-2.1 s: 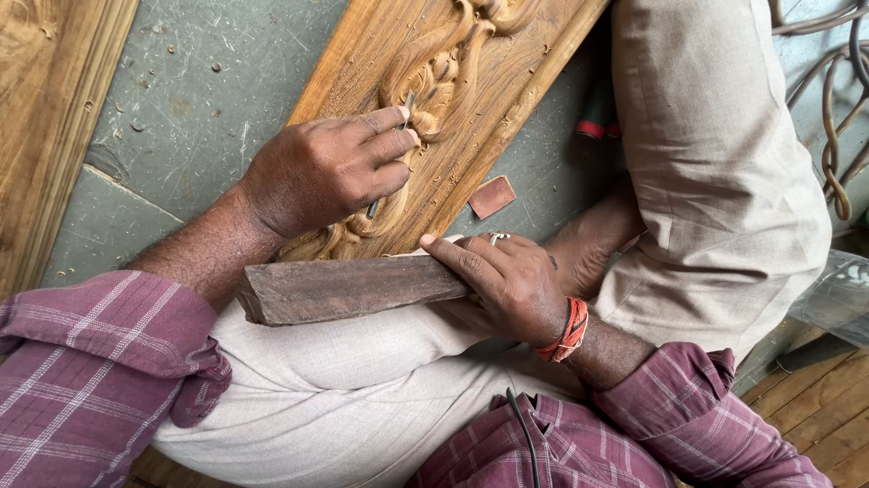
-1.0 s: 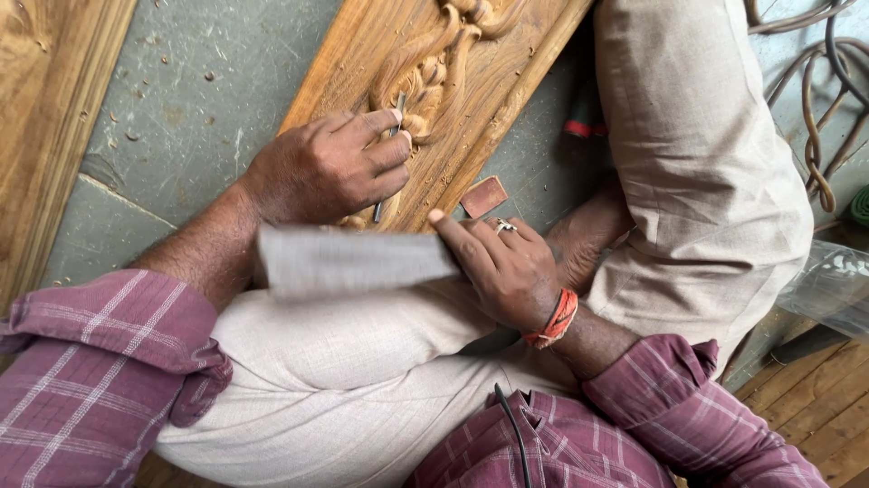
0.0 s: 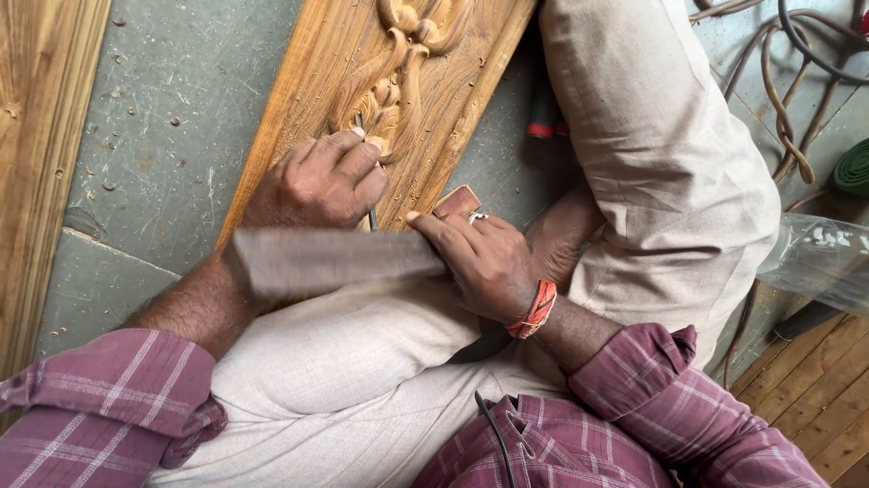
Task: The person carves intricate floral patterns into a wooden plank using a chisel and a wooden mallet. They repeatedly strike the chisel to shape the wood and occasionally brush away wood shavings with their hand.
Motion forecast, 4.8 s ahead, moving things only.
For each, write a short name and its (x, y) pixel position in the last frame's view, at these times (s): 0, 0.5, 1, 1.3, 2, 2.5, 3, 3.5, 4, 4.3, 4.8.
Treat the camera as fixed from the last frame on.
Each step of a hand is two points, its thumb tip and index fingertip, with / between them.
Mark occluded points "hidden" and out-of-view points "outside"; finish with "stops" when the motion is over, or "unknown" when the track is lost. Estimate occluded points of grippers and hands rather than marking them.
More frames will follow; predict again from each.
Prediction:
dark wooden mallet stick: (350, 259) (350, 235) (386, 162) (519, 99) (503, 21) (527, 55) stops
thin metal chisel: (365, 172) (368, 166) (279, 104) (203, 52) (295, 169) hidden hidden hidden hidden hidden (317, 224)
small reddish-brown sandpaper piece: (456, 205) (456, 205) (456, 205) (456, 205) (456, 205) (413, 220) (385, 180) hidden hidden hidden hidden
left hand: (372, 182)/(366, 170) (381, 181)/(377, 156) (371, 143)/(367, 151) (230, 75)/(227, 65) (304, 203)/(275, 190) (284, 187)/(268, 188) (272, 167)/(264, 178) (287, 150)/(260, 170) stops
right hand: (435, 259)/(418, 208) (423, 263)/(425, 206) (439, 234)/(450, 181) (477, 190)/(499, 164) (464, 117)/(529, 58) (448, 215)/(423, 205) (409, 166)/(406, 150) (365, 115)/(337, 117) (363, 119)/(344, 126) (355, 108)/(340, 111) (356, 103)/(344, 118)

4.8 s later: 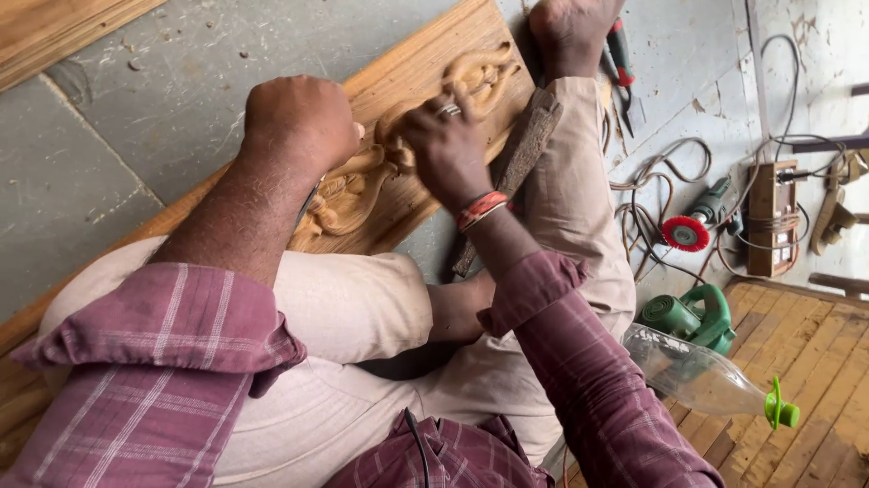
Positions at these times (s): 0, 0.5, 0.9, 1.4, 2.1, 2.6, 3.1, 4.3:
left hand: (357, 131)/(318, 129) (348, 127)/(310, 125) (351, 129)/(308, 126) (348, 133)/(313, 130) (401, 166)/(387, 160) (477, 205)/(463, 198) (463, 177)/(466, 161) (476, 141)/(473, 130)
right hand: (422, 127)/(402, 132) (434, 158)/(421, 152) (436, 147)/(418, 156) (442, 143)/(427, 150) (496, 208)/(485, 199) (514, 220)/(508, 206) (577, 211)/(566, 199) (579, 210)/(567, 199)

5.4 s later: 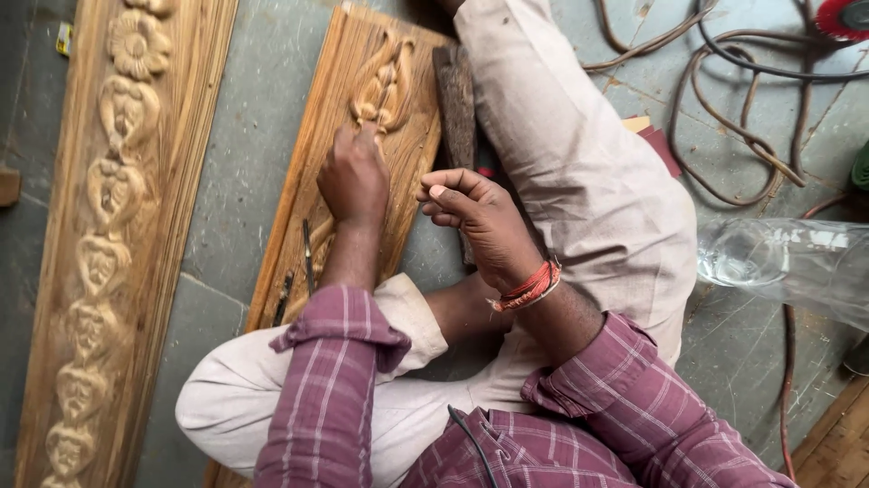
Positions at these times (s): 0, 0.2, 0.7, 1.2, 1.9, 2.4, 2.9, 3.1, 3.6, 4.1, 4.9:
small reddish-brown sandpaper piece: hidden hidden hidden hidden hidden hidden hidden hidden hidden (372, 260) (323, 220)
left hand: (364, 138)/(365, 126) (366, 184)/(367, 167) (370, 181)/(371, 167) (376, 171)/(378, 161) (377, 147)/(381, 145) (377, 141)/(383, 146) (377, 151)/(384, 152) (390, 140)/(392, 140) (344, 233)/(352, 228) (356, 274)/(355, 253) (277, 239)/(272, 234)
right hand: (437, 187)/(425, 182) (439, 182)/(428, 175) (443, 179)/(432, 172) (444, 178)/(433, 171) (459, 170)/(447, 163) (465, 167)/(454, 161) (463, 164)/(452, 156) (459, 169)/(447, 163) (447, 169)/(437, 163) (370, 247)/(364, 245) (326, 218)/(324, 210)

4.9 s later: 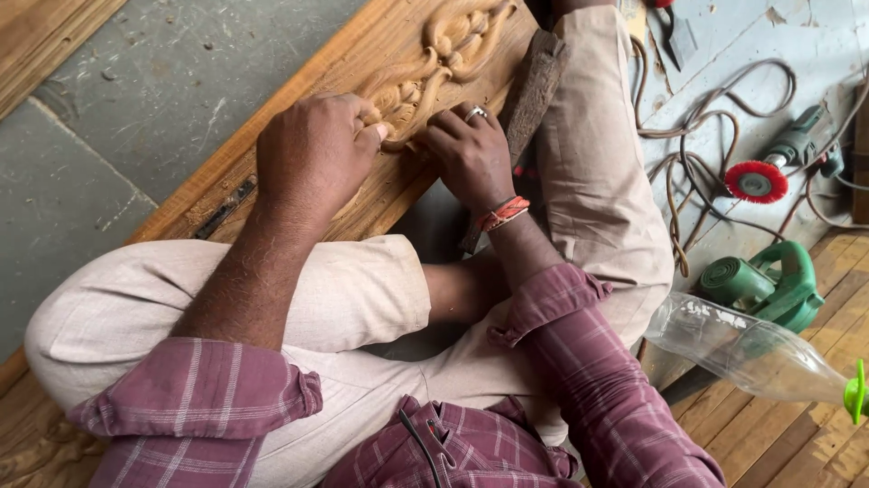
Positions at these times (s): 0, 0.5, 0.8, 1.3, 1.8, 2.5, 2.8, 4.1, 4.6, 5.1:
small reddish-brown sandpaper piece: (414, 145) hidden hidden hidden hidden hidden hidden hidden hidden (512, 198)
left hand: (381, 136)/(364, 124) (381, 130)/(369, 118) (385, 131)/(373, 116) (384, 137)/(369, 124) (390, 136)/(376, 125) (392, 140)/(378, 128) (390, 139)/(378, 129) (405, 135)/(393, 119) (420, 137)/(407, 106) (525, 202)/(513, 192)
right hand: (418, 145)/(425, 137) (425, 136)/(429, 132) (438, 121)/(432, 120) (435, 122)/(433, 122) (431, 137)/(425, 135) (423, 128)/(431, 124) (425, 122)/(430, 117) (442, 132)/(449, 125) unknown

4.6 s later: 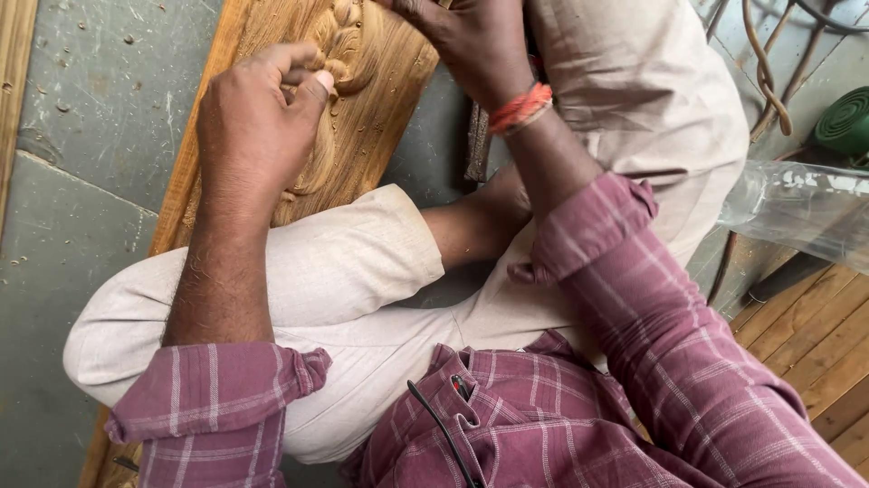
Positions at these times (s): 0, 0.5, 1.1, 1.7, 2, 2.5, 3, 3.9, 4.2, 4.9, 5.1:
small reddish-brown sandpaper piece: hidden (434, 121) hidden hidden hidden hidden hidden hidden hidden hidden (347, 167)
left hand: (334, 79)/(314, 47) (440, 124)/(435, 113) (438, 38)/(419, 49) (435, 4)/(426, 12) (425, 30)/(422, 44) outside/(424, 14) (440, 35)/(421, 44) (455, 37)/(449, 51) (444, 33)/(434, 47) (369, 159)/(350, 152) (355, 174)/(340, 156)

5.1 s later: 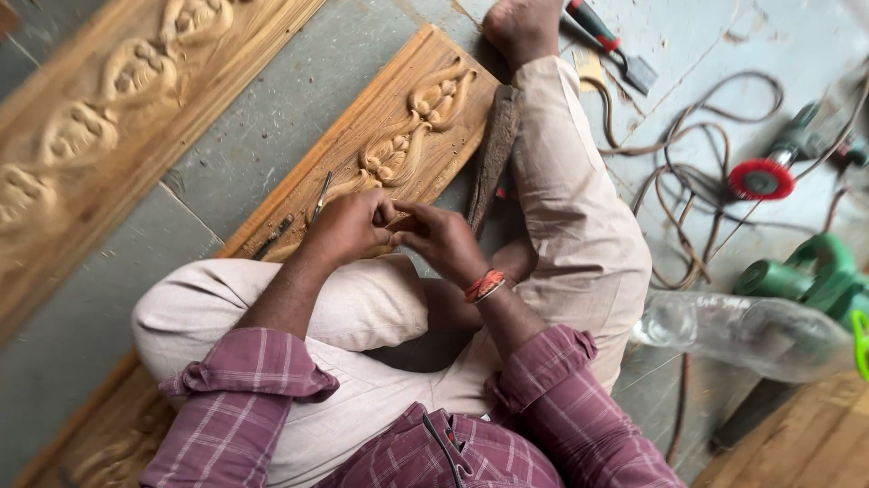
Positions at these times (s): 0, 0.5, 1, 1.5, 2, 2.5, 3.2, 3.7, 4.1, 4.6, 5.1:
small reddish-brown sandpaper piece: (391, 222) (372, 170) hidden hidden hidden hidden hidden hidden hidden hidden hidden
left hand: (395, 230)/(386, 216) (322, 118)/(297, 102) (328, 115)/(304, 98) (307, 111)/(279, 96) (289, 105)/(257, 88) (284, 103)/(253, 85) (286, 104)/(263, 88) (290, 106)/(270, 91) (293, 106)/(273, 89) (293, 108)/(276, 89) (299, 106)/(282, 86)
right hand: (400, 238)/(396, 202) (379, 171)/(385, 158) (374, 173)/(374, 165) (408, 137)/(414, 133) (353, 133)/(355, 127) (359, 125)/(360, 119) (360, 133)/(360, 122) (362, 125)/(367, 121) (353, 145)/(354, 130) (377, 108)/(388, 107) (368, 115)/(376, 116)

